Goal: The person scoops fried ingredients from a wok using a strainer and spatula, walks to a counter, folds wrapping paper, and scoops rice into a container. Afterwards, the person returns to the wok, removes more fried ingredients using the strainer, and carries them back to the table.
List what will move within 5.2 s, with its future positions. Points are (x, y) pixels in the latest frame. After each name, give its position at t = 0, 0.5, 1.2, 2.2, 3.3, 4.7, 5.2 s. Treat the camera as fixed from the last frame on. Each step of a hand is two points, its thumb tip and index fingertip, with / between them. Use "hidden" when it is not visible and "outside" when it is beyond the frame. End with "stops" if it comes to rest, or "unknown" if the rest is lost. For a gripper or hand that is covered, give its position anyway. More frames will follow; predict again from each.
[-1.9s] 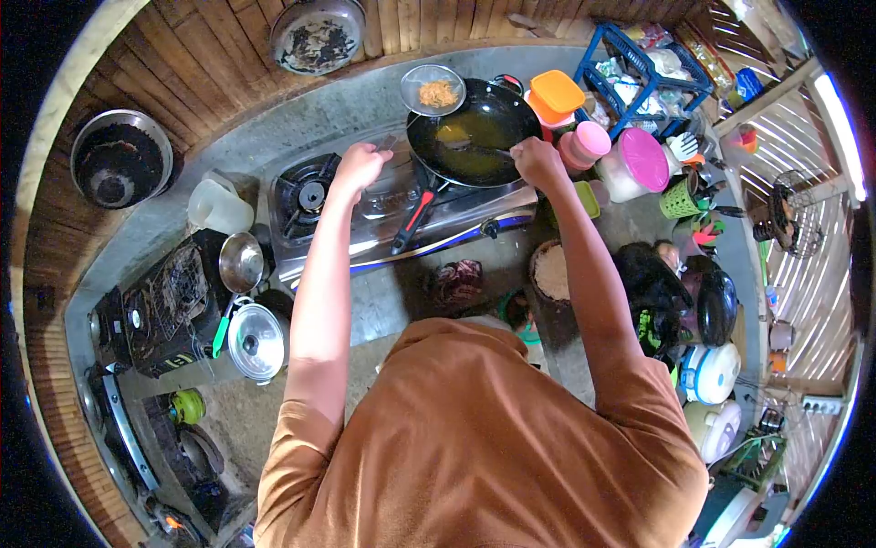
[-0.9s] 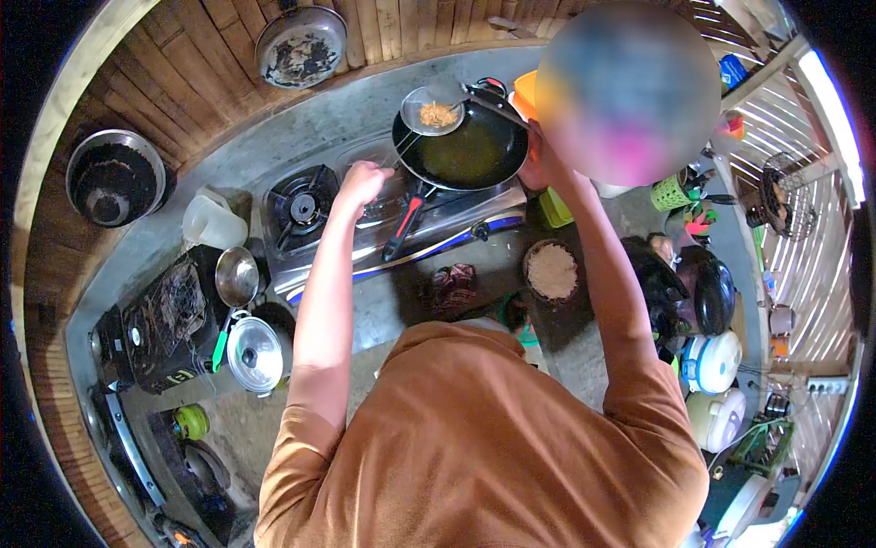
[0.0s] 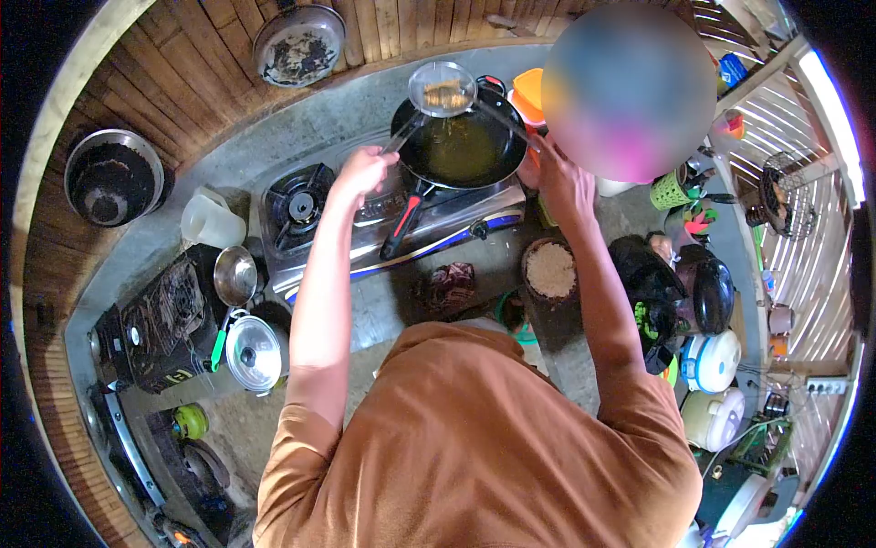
wire mesh strainer with fried bits: (434, 99) (433, 116) (433, 111) (431, 117) (426, 62) (428, 90) (429, 85)
long metal spatula: (501, 119) (499, 136) (509, 130) (509, 116) (510, 96) (510, 119) (517, 123)
left hand: (398, 155)/(388, 162) (397, 169)/(392, 179) (400, 166)/(392, 175) (395, 172)/(387, 176) (388, 138)/(379, 149) (393, 163)/(389, 172) (391, 159)/(387, 169)
right hand: (541, 165)/(536, 138) (540, 178)/(535, 157) (555, 170)/(542, 148) (563, 154)/(549, 135) (557, 154)/(551, 129) (544, 179)/(544, 153) (551, 186)/(552, 163)

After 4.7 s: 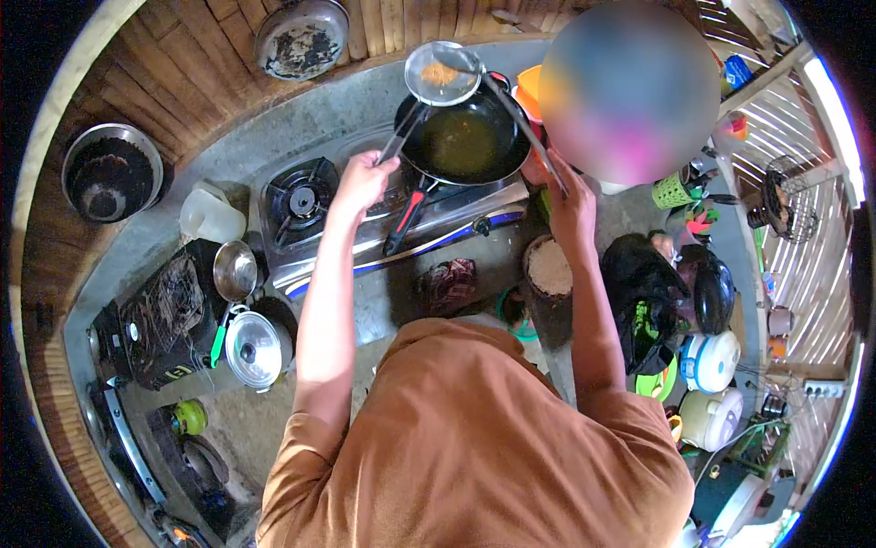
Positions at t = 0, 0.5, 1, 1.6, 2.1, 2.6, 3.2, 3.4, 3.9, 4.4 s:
wire mesh strainer with fried bits: (434, 85) (436, 80) (442, 98) (442, 84) (430, 105) (439, 107) (450, 69) (442, 117) (441, 108) (448, 120)
long metal spatula: (517, 116) (525, 121) (527, 123) (529, 116) (504, 145) (508, 144) (520, 115) (505, 152) (508, 135) (510, 143)
left hand: (398, 159)/(393, 168) (395, 155)/(391, 165) (403, 170)/(397, 181) (397, 162)/(389, 171) (392, 173)/(386, 184) (400, 176)/(395, 184) (402, 151)/(395, 163) (406, 177)/(400, 185) (404, 175)/(397, 183) (407, 182)/(401, 191)
right hand: (551, 178)/(551, 152) (557, 185)/(559, 162) (552, 177)/(553, 156) (557, 179)/(559, 153) (544, 205)/(540, 175) (545, 191)/(539, 167) (552, 175)/(550, 148) (536, 195)/(533, 171) (538, 179)/(530, 153) (549, 200)/(535, 167)

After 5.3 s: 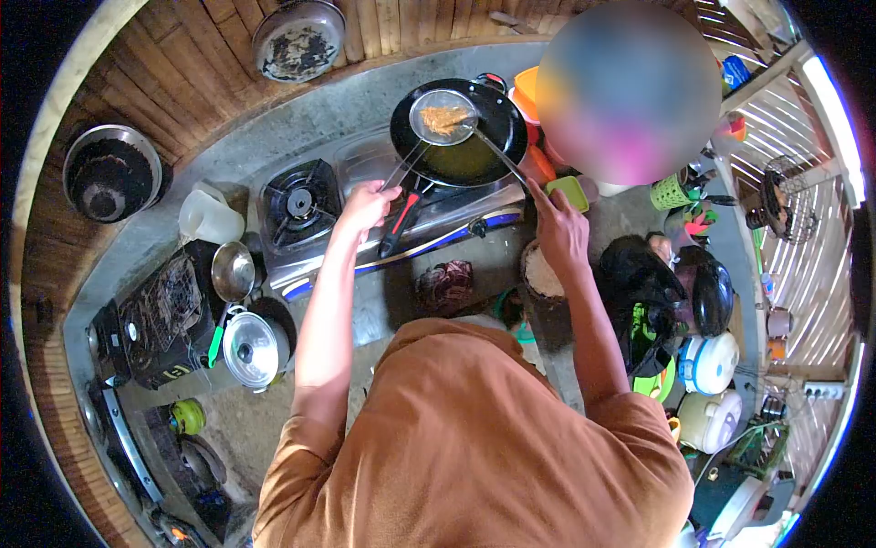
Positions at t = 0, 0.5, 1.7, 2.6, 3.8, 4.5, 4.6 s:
wire mesh strainer with fried bits: (437, 126) (434, 113) (429, 84) (437, 112) (439, 99) (446, 97) (439, 119)
long metal spatula: (498, 153) (523, 131) (537, 131) (528, 161) (528, 129) (527, 119) (528, 138)
left hand: (400, 188)/(396, 194) (397, 175)/(391, 184) (394, 153)/(394, 157) (402, 169)/(397, 178) (403, 179)/(401, 185) (403, 173)/(400, 179) (406, 182)/(402, 189)
right hand: (543, 209)/(530, 180) (551, 187)/(549, 163) (560, 204)/(566, 181) (547, 212)/(551, 198) (549, 189)/(553, 165) (549, 185)/(554, 160) (547, 192)/(549, 172)

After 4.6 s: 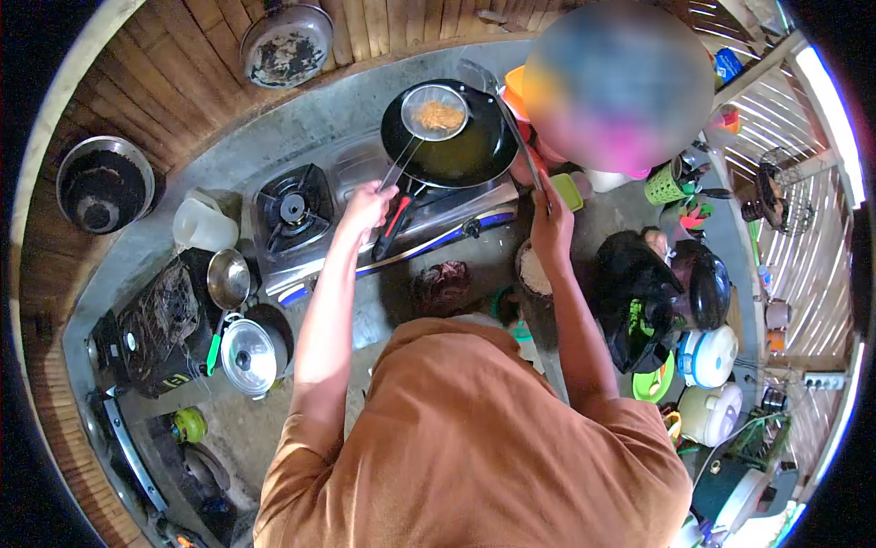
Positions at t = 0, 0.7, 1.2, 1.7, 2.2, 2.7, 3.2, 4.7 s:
wire mesh strainer with fried bits: (428, 121) (425, 77) (420, 86) (438, 109) (469, 116) (472, 112) (471, 115) (474, 125)
long metal spatula: (519, 137) (520, 142) (509, 155) (488, 155) (481, 150) (476, 152) (472, 156) (483, 152)
left hand: (397, 186)/(394, 193) (386, 166)/(385, 173) (387, 175)/(388, 180) (409, 179)/(408, 185) (438, 159)/(428, 170) (437, 157)/(424, 168) (427, 168)/(412, 176) (431, 361)/(429, 355)
right hand: (539, 191)/(541, 172) (544, 206)/(547, 190) (536, 210)/(538, 192) (520, 200)/(518, 177) (521, 184)/(517, 164) (520, 182)/(519, 160) (517, 180)/(518, 156) (497, 411)/(502, 406)

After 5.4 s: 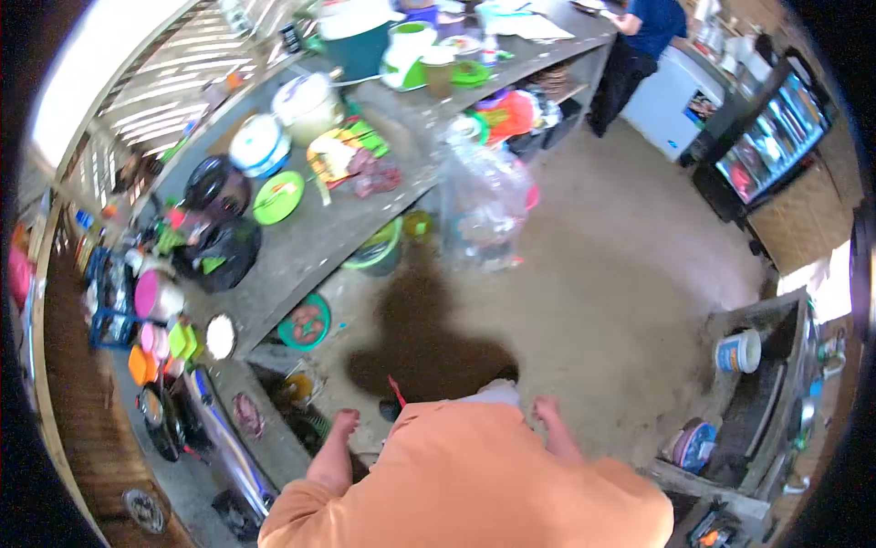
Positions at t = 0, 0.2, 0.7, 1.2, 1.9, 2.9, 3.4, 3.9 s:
sheet of brown wrapping paper: (527, 26) (527, 26) (527, 26) (527, 26) (527, 26) (522, 22) (546, 12) (557, 22)
left hand: (358, 413)/(359, 415) (415, 338)/(414, 340) (523, 306)/(520, 308) (601, 172)/(598, 176) (587, 126)/(584, 129) (575, 31)/(565, 28) (572, 6)/(564, 2) (552, 9)/outside
right hand: (533, 402)/(531, 400) (566, 416)/(563, 417) (627, 339)/(624, 336) (656, 276)/(654, 277) (651, 137)/(649, 139) (544, 15)/(539, 15) outside (543, 4)/(540, 7)

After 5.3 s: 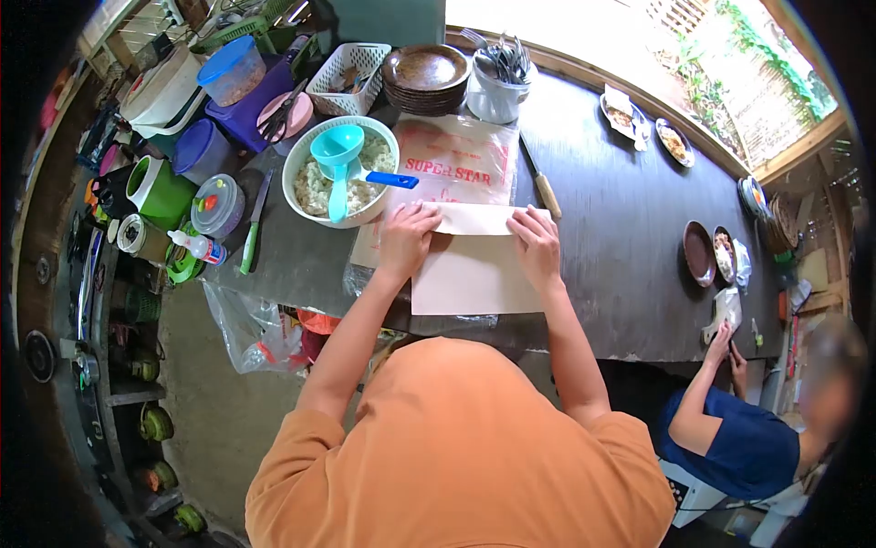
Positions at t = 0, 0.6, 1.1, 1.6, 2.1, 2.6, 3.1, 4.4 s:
sheet of brown wrapping paper: (476, 260) (458, 254) (467, 263) (466, 262) (468, 263) (467, 262) (466, 263) (458, 247)
left hand: (431, 228)/(439, 218) (427, 227)/(430, 207) (449, 259)/(446, 232) (481, 260)/(475, 225) (482, 260)/(479, 226) (472, 249)/(472, 224) (465, 252)/(436, 210) (467, 241)/(479, 219)
right hand: (517, 230)/(512, 221) (496, 244)/(494, 237) (508, 257)/(506, 246) (505, 266)/(507, 249) (487, 268)/(490, 246) (479, 251)/(478, 228) (482, 240)/(489, 214) (546, 204)/(552, 181)

